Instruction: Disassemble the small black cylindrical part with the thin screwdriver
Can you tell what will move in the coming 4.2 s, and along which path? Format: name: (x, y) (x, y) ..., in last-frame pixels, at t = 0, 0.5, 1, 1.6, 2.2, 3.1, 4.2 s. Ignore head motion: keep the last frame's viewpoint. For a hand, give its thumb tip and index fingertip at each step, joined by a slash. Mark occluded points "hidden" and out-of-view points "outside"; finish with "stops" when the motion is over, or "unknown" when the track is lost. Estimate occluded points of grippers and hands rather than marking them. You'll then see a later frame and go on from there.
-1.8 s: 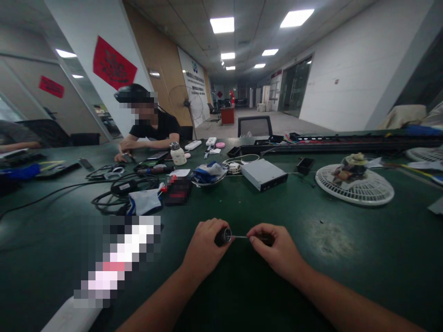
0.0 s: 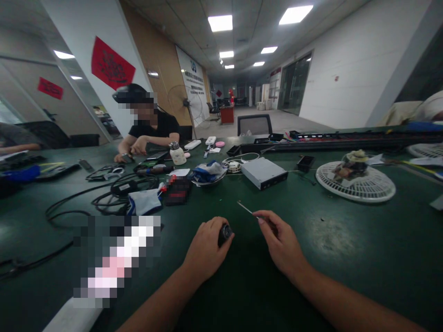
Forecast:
small black cylindrical part: (224, 233) (223, 233) (223, 235) (229, 243) (235, 246) (224, 238) (223, 239)
thin screwdriver: (258, 218) (253, 236) (257, 232) (246, 230) (251, 224) (255, 226) (256, 241)
small round end cap: hidden (226, 231) (239, 247) (242, 245) (243, 246) (229, 238) (227, 239)
left hand: (231, 235)/(230, 230) (228, 234)/(223, 227) (225, 237)/(225, 227) (233, 248)/(233, 239) (241, 256)/(240, 242) (232, 239)/(225, 233) (231, 237)/(224, 235)
right hand: (260, 221)/(253, 218) (255, 239)/(245, 238) (258, 236)/(249, 237) (245, 254)/(238, 242) (246, 247)/(246, 243) (257, 229)/(247, 221) (256, 236)/(246, 244)

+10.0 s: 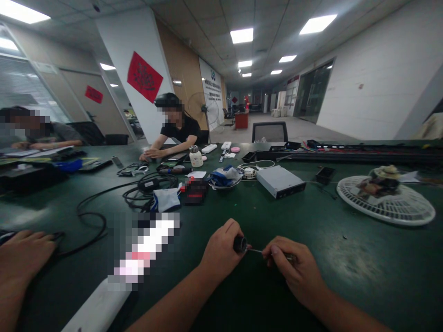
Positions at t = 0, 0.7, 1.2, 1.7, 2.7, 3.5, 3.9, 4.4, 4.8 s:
small black cylindrical part: (239, 244) (241, 245) (242, 245) (242, 246) (242, 246) (249, 254) (251, 258) (242, 246) (242, 247)
thin screwdriver: (271, 255) (272, 252) (272, 254) (278, 249) (270, 237) (277, 231) (277, 234) (275, 244) (272, 252)
small round end cap: (243, 245) (245, 246) (246, 246) (247, 246) (259, 252) (259, 252) (259, 257) (247, 246) (247, 248)
left hand: (246, 246)/(241, 241) (246, 247)/(242, 242) (247, 247)/(242, 243) (246, 248)/(245, 242) (242, 250)/(252, 234) (253, 261)/(256, 253) (254, 263)/(260, 253) (241, 249)/(245, 241) (242, 248)/(243, 242)
right hand: (271, 247)/(263, 259) (272, 244)/(265, 257) (271, 247)/(264, 261) (280, 241)/(272, 254) (262, 256)/(262, 251) (263, 254)/(273, 251) (262, 255)/(271, 247) (278, 245)/(267, 243) (273, 249)/(264, 256)

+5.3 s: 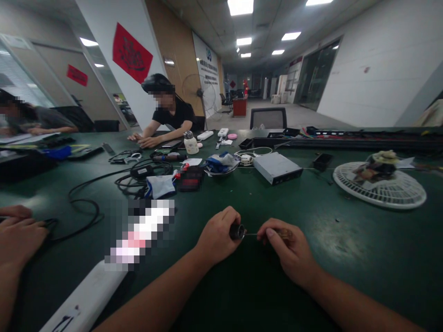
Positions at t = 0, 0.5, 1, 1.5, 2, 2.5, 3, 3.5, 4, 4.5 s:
small black cylindrical part: (237, 231) (237, 233) (240, 235) (240, 233) (240, 235) (239, 235) (238, 232) (237, 230) (243, 236) (245, 245)
thin screwdriver: (268, 235) (268, 235) (271, 239) (275, 235) (274, 235) (267, 242) (274, 220) (264, 222) (272, 216) (270, 221)
small round end cap: (242, 232) (241, 234) (245, 236) (245, 233) (245, 236) (243, 236) (251, 239) (251, 234) (252, 233) (253, 243)
left hand: (240, 231)/(237, 227) (239, 233)/(238, 229) (239, 238)/(242, 231) (240, 237)/(245, 230) (241, 236)/(242, 231) (240, 237)/(241, 231) (237, 235)/(240, 228) (238, 236)/(241, 227) (252, 244)/(253, 233) (255, 257)/(256, 243)
right hand: (267, 230)/(259, 238) (267, 231)/(258, 239) (269, 234)/(263, 246) (275, 229)/(267, 240) (272, 230)/(266, 241) (265, 239)/(259, 248) (266, 228)/(260, 224) (258, 242)/(258, 237) (257, 236)/(267, 233) (255, 240)/(263, 232)

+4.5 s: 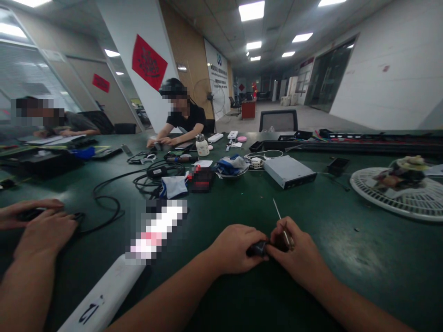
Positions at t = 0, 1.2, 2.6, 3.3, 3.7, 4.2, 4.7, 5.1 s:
small black cylindrical part: (257, 249) (248, 238) stops
thin screwdriver: (283, 226) (278, 247) (278, 250) (274, 245) (279, 247) stops
small round end cap: (265, 248) (250, 239) stops
left hand: (268, 262)/(268, 248) (258, 240)/(251, 235) (257, 240)/(251, 239) (253, 235)/(249, 235) (254, 237)/(250, 236) stops
right hand: (268, 245)/(276, 237) (279, 245)/(267, 250) (273, 251)/(265, 255) (271, 250)/(263, 252) (274, 246)/(266, 254) (275, 246)/(268, 253) stops

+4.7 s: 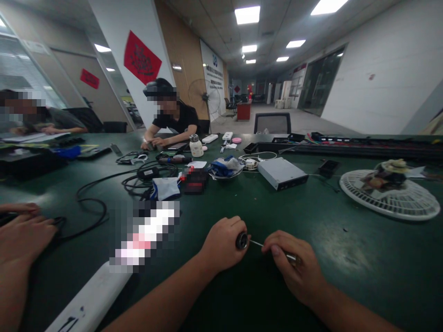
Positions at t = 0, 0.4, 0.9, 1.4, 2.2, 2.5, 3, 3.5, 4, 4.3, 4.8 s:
thin screwdriver: (272, 250) (272, 249) (271, 257) (269, 253) (281, 246) (272, 220) (274, 225) (278, 222) (278, 221) (273, 225) (274, 224)
small round end cap: (243, 241) (244, 242) (245, 244) (244, 243) (247, 237) (254, 228) (261, 235) (262, 235) (262, 233) stops
left hand: (247, 238)/(244, 239) (249, 240)/(244, 240) (251, 241)/(245, 241) (250, 241)/(245, 241) (246, 238)/(243, 238) (244, 235)/(244, 233) (250, 239)/(248, 235) (256, 243)/(246, 236) (251, 245)/(248, 240) (251, 244)/(252, 239) (251, 241)/(252, 237)
right hand: (271, 247)/(264, 256) (271, 247)/(263, 257) (268, 254)/(262, 263) (267, 250)/(260, 259) (279, 242)/(272, 249) (267, 235)/(261, 233) (265, 242)/(266, 237) (264, 239)/(274, 240) (265, 240)/(275, 241) (264, 241)/(271, 243) (268, 237)/(267, 238)

